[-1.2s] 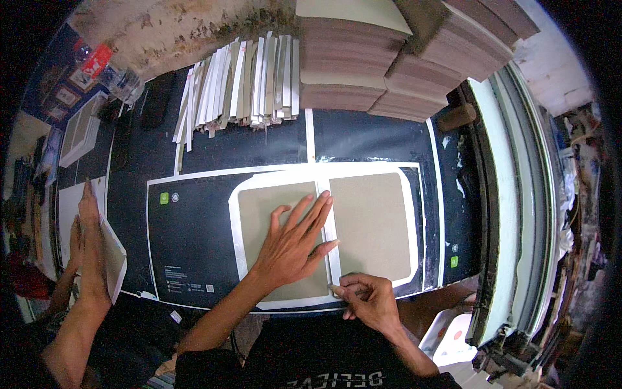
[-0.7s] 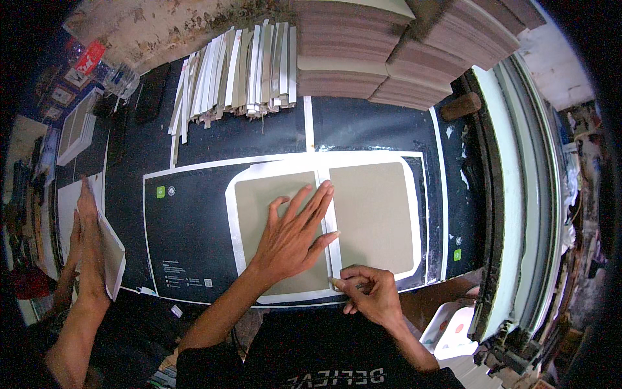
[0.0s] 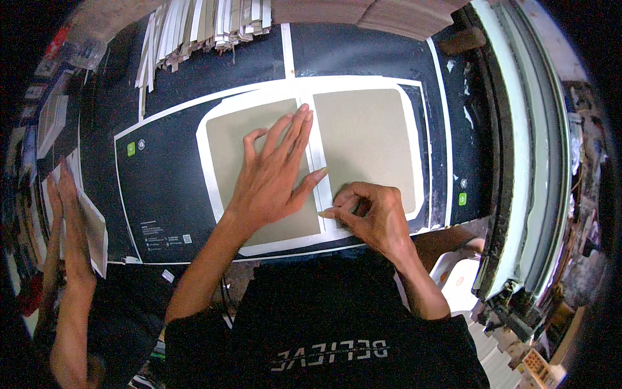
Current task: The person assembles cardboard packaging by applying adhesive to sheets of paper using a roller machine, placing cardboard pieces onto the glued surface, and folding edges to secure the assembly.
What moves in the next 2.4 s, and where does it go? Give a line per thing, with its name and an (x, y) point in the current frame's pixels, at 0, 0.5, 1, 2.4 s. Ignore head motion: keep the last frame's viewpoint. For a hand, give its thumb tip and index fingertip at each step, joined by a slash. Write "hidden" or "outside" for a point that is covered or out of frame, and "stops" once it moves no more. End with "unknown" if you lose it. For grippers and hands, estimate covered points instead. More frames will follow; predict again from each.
right hand: (336, 206)/(343, 206) (332, 211)/(340, 205) (333, 221)/(336, 168) (342, 205)/(337, 145)

